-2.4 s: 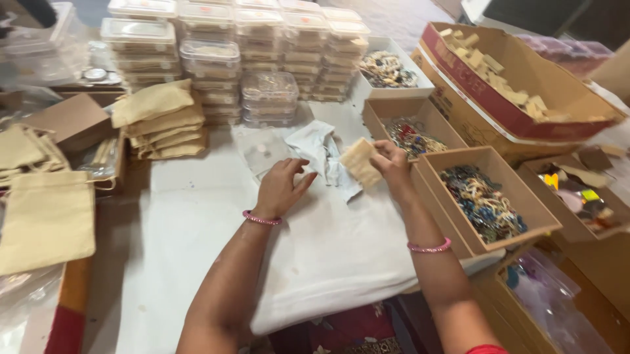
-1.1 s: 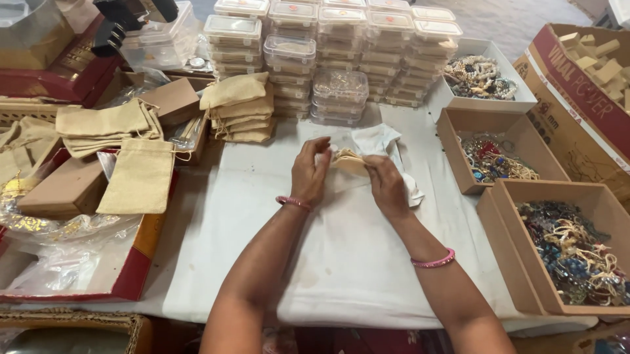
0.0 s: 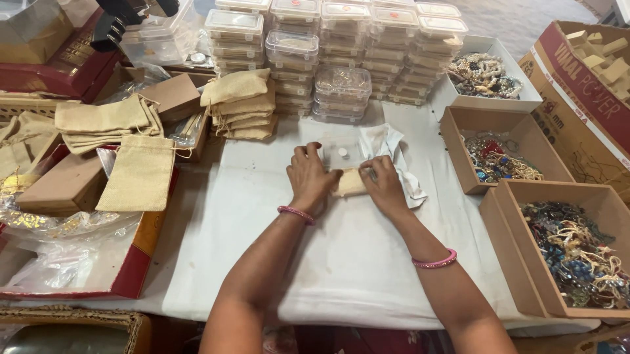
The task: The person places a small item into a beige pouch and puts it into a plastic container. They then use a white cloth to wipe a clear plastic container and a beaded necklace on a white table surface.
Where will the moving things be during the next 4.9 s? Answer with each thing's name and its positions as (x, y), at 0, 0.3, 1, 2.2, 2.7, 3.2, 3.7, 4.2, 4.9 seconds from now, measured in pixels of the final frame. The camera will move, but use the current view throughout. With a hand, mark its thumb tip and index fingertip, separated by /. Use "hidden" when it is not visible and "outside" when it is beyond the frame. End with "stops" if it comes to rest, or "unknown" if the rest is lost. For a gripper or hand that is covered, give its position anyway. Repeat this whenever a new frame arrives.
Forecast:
clear plastic container with red sticker: (348, 180) (350, 175) (353, 179) (365, 64) (344, 68) (344, 73) stops
white wiping cloth: (392, 157) (407, 151) (398, 158) stops
red beaded jewelry: (489, 146) (489, 146) (489, 146) (489, 146) (489, 146) (489, 146) (489, 146) (505, 143) hidden
left hand: (339, 173)/(321, 147) (335, 166)/(325, 136) (345, 199)/(341, 180) (348, 185)/(339, 156) (347, 184)/(337, 162) (345, 186)/(338, 163) stops
right hand: (361, 171)/(364, 167) (380, 159)/(403, 139) (371, 164)/(367, 163) (369, 84)/(374, 72) (345, 80)/(352, 69) (376, 84)/(385, 59) (505, 136)/(511, 137) (506, 144)/(500, 141) (472, 147)/(485, 139)

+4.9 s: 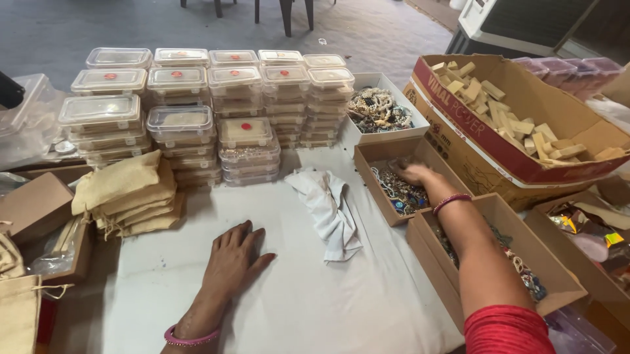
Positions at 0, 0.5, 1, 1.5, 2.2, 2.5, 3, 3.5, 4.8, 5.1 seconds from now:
white wiping cloth: (328, 210) (328, 210) (328, 210) (307, 217) (306, 213) (274, 223) (289, 238) (313, 214) (322, 211) (287, 235)
thin dark beaded necklace: (402, 171) (402, 151) (282, 221) (265, 255) (267, 234) (260, 233) (250, 277) (257, 245) (280, 232) (311, 223)
left hand: (272, 256)/(259, 230) (272, 255)/(259, 229) (232, 234)/(226, 217) (246, 268)/(245, 244) (224, 244)/(217, 238) (252, 235)/(250, 231) (256, 243)/(252, 236) (237, 235)/(231, 233) (246, 241)/(237, 235) (283, 253)/(274, 228)
right hand: (390, 169)/(399, 158) (404, 132)/(403, 134) (318, 163)/(318, 165) (309, 213)/(302, 203) (318, 217)/(306, 209) (292, 244)/(279, 242) (286, 251)/(268, 238) (304, 227)/(294, 218) (323, 223)/(320, 207) (292, 245)/(292, 245)

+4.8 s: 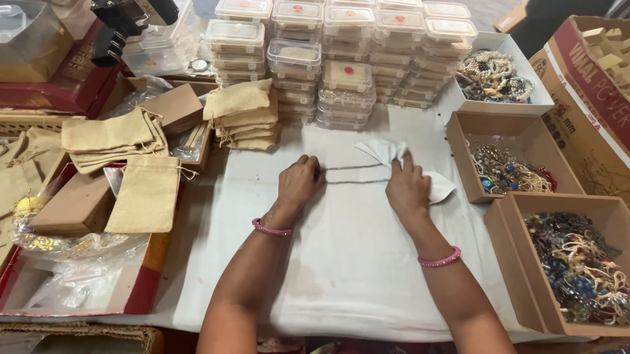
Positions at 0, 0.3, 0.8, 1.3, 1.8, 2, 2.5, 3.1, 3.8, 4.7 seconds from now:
white wiping cloth: (399, 164) (365, 174) (366, 165) (366, 177) (359, 181) (397, 168) (366, 158) (348, 171) (355, 180) (406, 154)
thin dark beaded necklace: (354, 174) (388, 170) (388, 170) (388, 170) (361, 174) (358, 175) (355, 177) (367, 176) (362, 176) (367, 174)
left hand: (323, 174)/(316, 166) (356, 189)/(354, 165) (358, 171)/(354, 157) (354, 189)/(360, 183) (322, 173)/(316, 168) (321, 174)/(317, 170) (330, 187)/(326, 181) (330, 185)/(327, 174) (322, 181)/(319, 168) (331, 190)/(331, 185)
right hand: (396, 176)/(397, 161) (365, 186)/(365, 184) (381, 175)/(380, 164) (381, 164)/(363, 160) (363, 193)/(354, 186) (395, 176)/(390, 172) (370, 179)/(357, 165) (363, 187)/(343, 175) (364, 193)/(357, 189) (409, 173)/(399, 155)

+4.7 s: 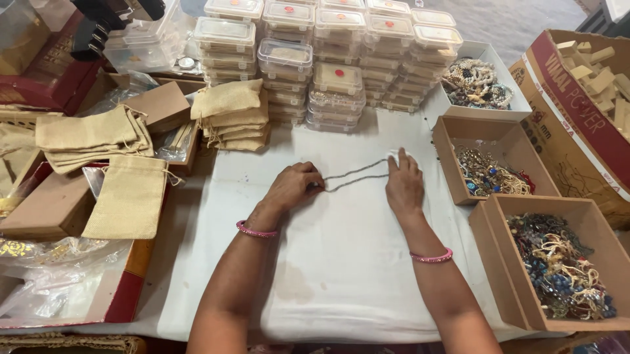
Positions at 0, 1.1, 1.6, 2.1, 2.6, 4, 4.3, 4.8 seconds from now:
white wiping cloth: (394, 156) (377, 161) (339, 175) (356, 162) (377, 157) (363, 156) (365, 161) (346, 170)
thin dark beaded necklace: (356, 176) (350, 184) (356, 181) (343, 183) (349, 178) (345, 180) (344, 181) (352, 180)
right hand: (396, 174)/(386, 157) (383, 175)/(373, 166) (355, 188)/(334, 180) (373, 174)/(357, 163) (385, 175)/(373, 163) (378, 173)/(363, 161) (375, 178)/(361, 166) (367, 181)/(347, 169)

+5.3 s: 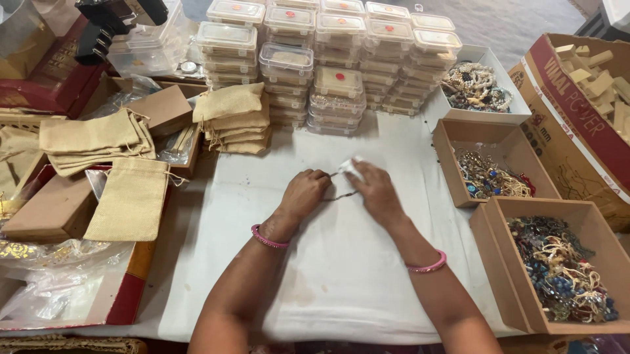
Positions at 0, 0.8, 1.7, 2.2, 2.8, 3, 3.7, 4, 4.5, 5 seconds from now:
white wiping cloth: (350, 167) (357, 164) (369, 169) (378, 167) (376, 168) (372, 162) (347, 174) (374, 167) (369, 175) (341, 183)
thin dark beaded necklace: (342, 186) (341, 191) (341, 178) (343, 170) (339, 164) (337, 163) (333, 163) (341, 169) (339, 173) (344, 171)
left hand: (321, 186)/(326, 184) (321, 186)/(324, 184) (312, 179)/(315, 172) (319, 181)/(316, 176) (319, 185)/(332, 179) (323, 184)/(330, 176) (333, 197)/(335, 195) (327, 187)/(329, 184) (328, 192)/(323, 189) (327, 192)/(325, 187)
right hand: (369, 180)/(352, 169) (366, 179)/(353, 169) (372, 179)/(368, 173) (377, 176)/(373, 172) (377, 175)/(372, 172) (377, 175)/(370, 166) (359, 181)/(349, 171) (377, 176)/(369, 170) (366, 178)/(362, 176) (352, 188)/(341, 182)

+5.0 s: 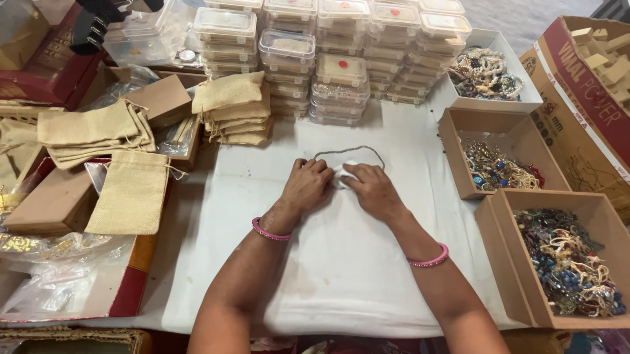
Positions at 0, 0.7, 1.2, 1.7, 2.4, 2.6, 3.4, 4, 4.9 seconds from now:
white wiping cloth: (345, 174) (368, 164) (345, 164) (354, 163) (341, 184) (367, 171) (399, 152) (385, 160) (356, 151)
thin dark beaded necklace: (348, 162) (347, 170) (361, 175) (356, 182) (360, 175) (343, 175) (359, 171) (352, 169) (352, 169)
left hand: (331, 183)/(328, 178) (326, 185)/(321, 181) (336, 197)/(331, 192) (333, 194)/(328, 188) (324, 182)/(322, 173) (317, 176)/(319, 166) (321, 179)/(320, 174) (317, 170)/(316, 168) (325, 180)/(326, 175)
right hand: (356, 179)/(345, 174) (371, 174)/(363, 170) (359, 175)/(341, 166) (368, 172)/(354, 162) (350, 187)/(346, 186) (376, 176)/(371, 174) (400, 165)/(394, 151) (389, 168)/(384, 160) (372, 168)/(357, 156)

